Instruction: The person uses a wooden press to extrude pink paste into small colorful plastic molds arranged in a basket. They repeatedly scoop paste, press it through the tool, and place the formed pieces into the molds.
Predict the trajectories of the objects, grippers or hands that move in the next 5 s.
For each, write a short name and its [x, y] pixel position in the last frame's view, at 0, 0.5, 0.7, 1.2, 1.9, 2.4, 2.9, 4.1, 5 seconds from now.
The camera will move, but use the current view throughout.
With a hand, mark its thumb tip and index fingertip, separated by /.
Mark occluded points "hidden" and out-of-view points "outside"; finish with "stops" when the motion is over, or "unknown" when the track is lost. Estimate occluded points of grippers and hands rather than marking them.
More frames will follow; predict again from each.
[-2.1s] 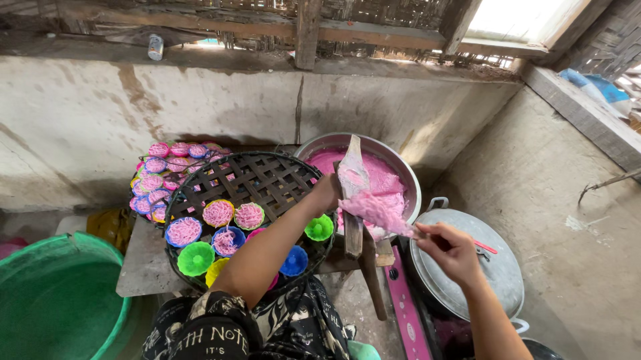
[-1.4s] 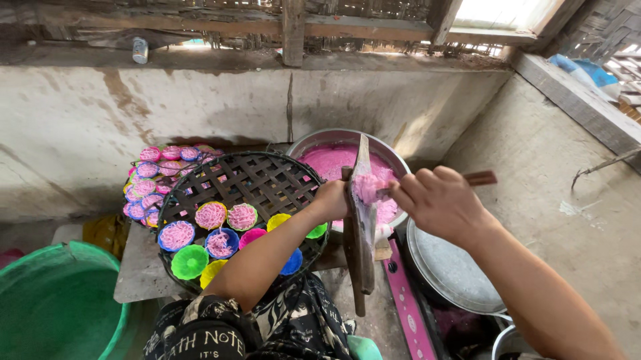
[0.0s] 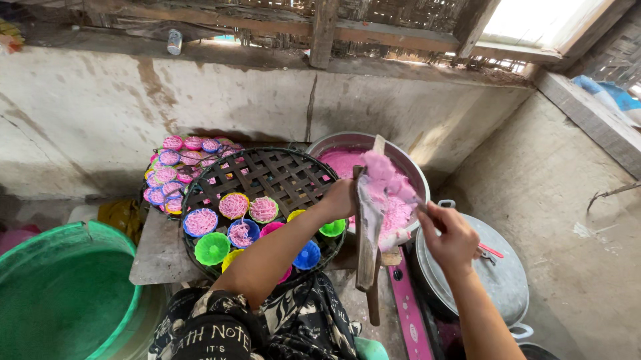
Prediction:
wooden press handle with metal barrel: [369, 194] [342, 189] [301, 177] [198, 211] [196, 237] [169, 193] [180, 195] [196, 199] [201, 199]
wooden press handle with white plunger: [375, 260] [353, 252] [332, 249] [276, 263] [189, 219] [219, 174] [209, 164] [222, 188] [221, 181]
wooden-handled knife: [421, 204] [407, 213] [414, 213] [392, 221] [363, 232] stops
left hand: [365, 200]/[363, 195] [347, 203]/[353, 191] [322, 194]/[325, 179] [227, 234]/[231, 184] [193, 253]/[195, 229] [144, 203]/[154, 141] [67, 97]/[117, 70] [97, 135]/[118, 125] [78, 119]/[119, 97]
right hand: [421, 216]/[431, 207] [416, 227]/[418, 217] [422, 229]/[423, 224] [329, 250]/[276, 309] [202, 281]/[184, 209] [240, 239]/[231, 213] [257, 191]/[248, 210] [273, 227]/[286, 224] [273, 207]/[276, 213]

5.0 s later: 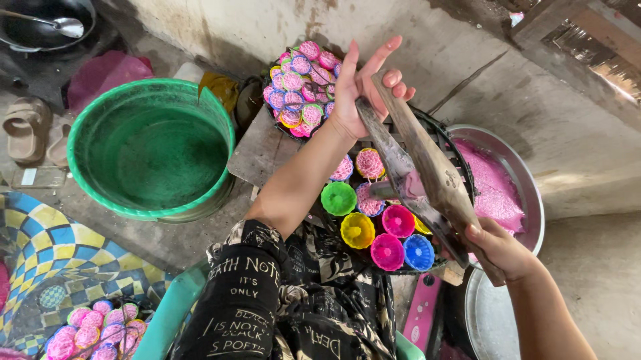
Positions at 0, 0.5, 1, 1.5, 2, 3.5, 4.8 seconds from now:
wooden press handle with metal barrel: [407, 182] [397, 181] [419, 182] [369, 178] [369, 179] [437, 186] [481, 244]
wooden press handle with white plunger: [441, 178] [428, 177] [454, 177] [398, 170] [392, 173] [460, 185] [516, 254]
left hand: [350, 45]/[400, 38] [341, 36]/[391, 36] [355, 18]/[414, 11] [289, 54]/[325, 45] [286, 56]/[321, 58] [332, 207]/[317, 178] [461, 226]/[454, 217]
right hand: [469, 227]/[447, 221] [454, 232]/[433, 234] [496, 228]/[447, 242] [439, 200]/[421, 231] [439, 203]/[440, 234] [479, 245]/[450, 248] [540, 226]/[557, 210]

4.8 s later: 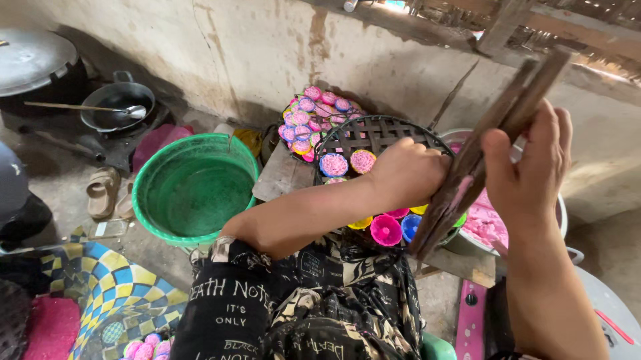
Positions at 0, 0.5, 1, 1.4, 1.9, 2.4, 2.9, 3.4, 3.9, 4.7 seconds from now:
wooden press handle with metal barrel: [457, 180] [416, 233] [373, 153] [293, 101] [347, 101] [379, 108] [379, 108] [376, 113] [366, 138] [481, 225]
wooden press handle with white plunger: [479, 170] [473, 241] [520, 184] [387, 137] [415, 150] [445, 155] [445, 157] [447, 166] [441, 195] [451, 264]
wooden-handled knife: [497, 239] [497, 239] [497, 239] [482, 248] [525, 231] [492, 222] [500, 236] [497, 245] [512, 257] [597, 222]
left hand: [444, 177]/[436, 169] [392, 230]/[392, 221] [394, 177]/[403, 152] [318, 118]/[320, 102] [363, 122]/[363, 115] [395, 125]/[395, 119] [397, 126]/[396, 121] [395, 133]/[396, 127] [388, 163]/[391, 150] [470, 232]/[472, 220]
right hand: [486, 133]/[503, 121] [479, 200]/[514, 162] [626, 218]/[619, 219] [477, 249]/[484, 250] [533, 233]/[530, 238] [483, 220]/[492, 229] [502, 236]/[498, 235] [490, 242]/[490, 240] [524, 261]/[520, 263] [591, 240]/[588, 216]

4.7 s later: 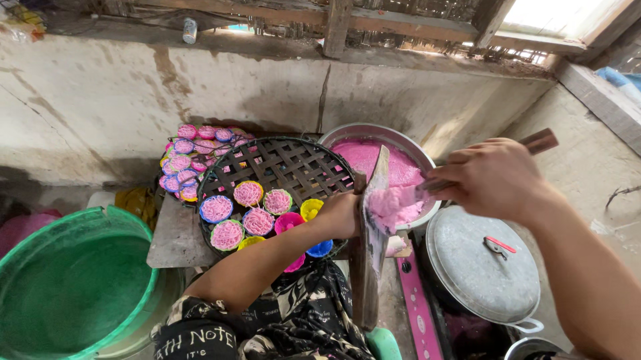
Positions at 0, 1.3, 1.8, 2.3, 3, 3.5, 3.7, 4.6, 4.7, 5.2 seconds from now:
wooden press handle with metal barrel: [375, 210] [368, 213] [344, 183] [343, 188] [357, 195] [336, 186] [304, 171] [231, 212] stops
wooden press handle with white plunger: [363, 255] [359, 263] [369, 242] [363, 250] [365, 255] [353, 249] [339, 236] [312, 188] [299, 183] [259, 191]
wooden-handled knife: [446, 180] [435, 206] [434, 200] [418, 219] [410, 210] [403, 208] [422, 204] [383, 210] [375, 211] [333, 218]
left hand: [368, 220]/[366, 208] [363, 222]/[358, 213] [348, 195]/[345, 185] [345, 203]/[339, 192] [354, 203]/[351, 197] [340, 199]/[344, 189] [325, 200]/[330, 181] [242, 225]/[242, 194] [237, 227]/[238, 202] [249, 228]/[246, 202]
right hand: [445, 198]/[438, 178] [415, 220]/[411, 201] [440, 220]/[439, 205] [431, 233]/[435, 220] [408, 216]/[417, 205] [415, 221]/[417, 210] [435, 221]/[440, 215] [303, 222]/[321, 157] [281, 235]/[307, 153] [266, 250]/[266, 170]

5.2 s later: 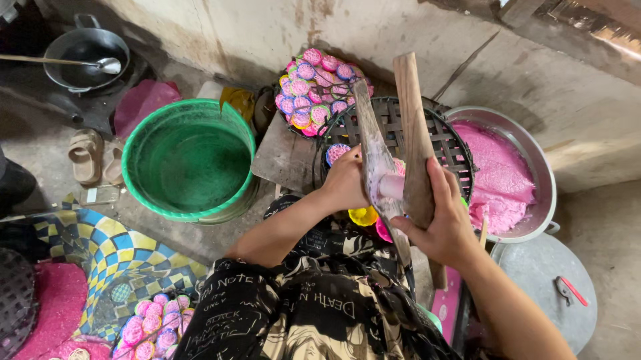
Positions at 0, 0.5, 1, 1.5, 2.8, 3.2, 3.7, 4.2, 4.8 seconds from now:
wooden press handle with metal barrel: [382, 182] [397, 210] [398, 197] [391, 193] [409, 182] [425, 189] [417, 179] [409, 180] [416, 175]
wooden press handle with white plunger: [419, 175] [467, 196] [440, 183] [421, 182] [440, 176] [452, 183] [435, 176] [426, 176] [428, 172]
left hand: [383, 194]/[390, 172] [345, 139]/[405, 45] [338, 80]/[380, 80] [322, 84]/[353, 89] [340, 56]/[396, 44] [367, 86]/[406, 80] [356, 84]/[389, 81] [347, 85]/[383, 84] [345, 75]/[400, 84]
right hand: [401, 223]/[438, 163] [508, 252]/[418, 250] [481, 218]/[437, 232] [461, 219]/[437, 228] [480, 214]/[448, 236] [484, 212]/[470, 239] [467, 202]/[465, 231] [456, 205]/[455, 224] [451, 213]/[443, 218]

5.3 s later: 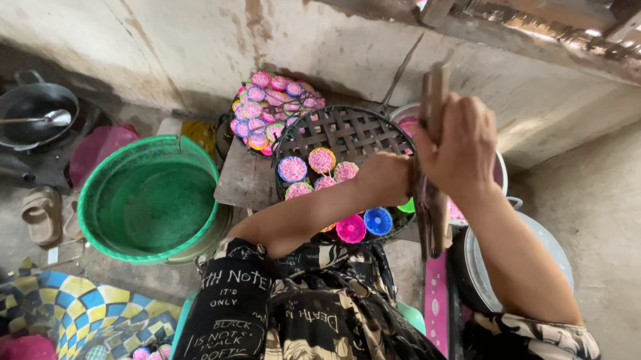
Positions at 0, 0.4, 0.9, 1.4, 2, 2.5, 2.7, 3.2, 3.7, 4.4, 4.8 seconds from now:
wooden press handle with metal barrel: [423, 180] [408, 212] [326, 164] [239, 161] [315, 144] [319, 150] [320, 153] [313, 155] [316, 151] [310, 155] [296, 156]
wooden press handle with white plunger: [436, 170] [454, 219] [427, 168] [328, 144] [393, 156] [394, 163] [396, 168] [391, 168] [394, 164] [389, 165] [379, 163]
wooden-handled knife: hidden hidden hidden [463, 215] [469, 208] [445, 209] [447, 212] [480, 211] [485, 201] [466, 223] [469, 222]
left hand: [406, 185]/[405, 177] [382, 218]/[381, 211] [354, 174]/[357, 156] [267, 160]/[261, 143] [345, 154]/[340, 141] [349, 165]/[345, 146] [352, 169]/[348, 152] [345, 170]/[342, 152] [348, 167]/[346, 152] [346, 170]/[341, 151] [335, 171]/[329, 151]
right hand: [415, 131]/[438, 107] [451, 176]/[472, 138] [505, 187]/[519, 179] [465, 219]/[467, 217] [477, 208]/[474, 208] [442, 208]/[441, 205] [450, 212]/[449, 210] [493, 218]/[495, 215] [488, 204]/[490, 208] [471, 218]/[473, 219] [466, 220]/[475, 223]

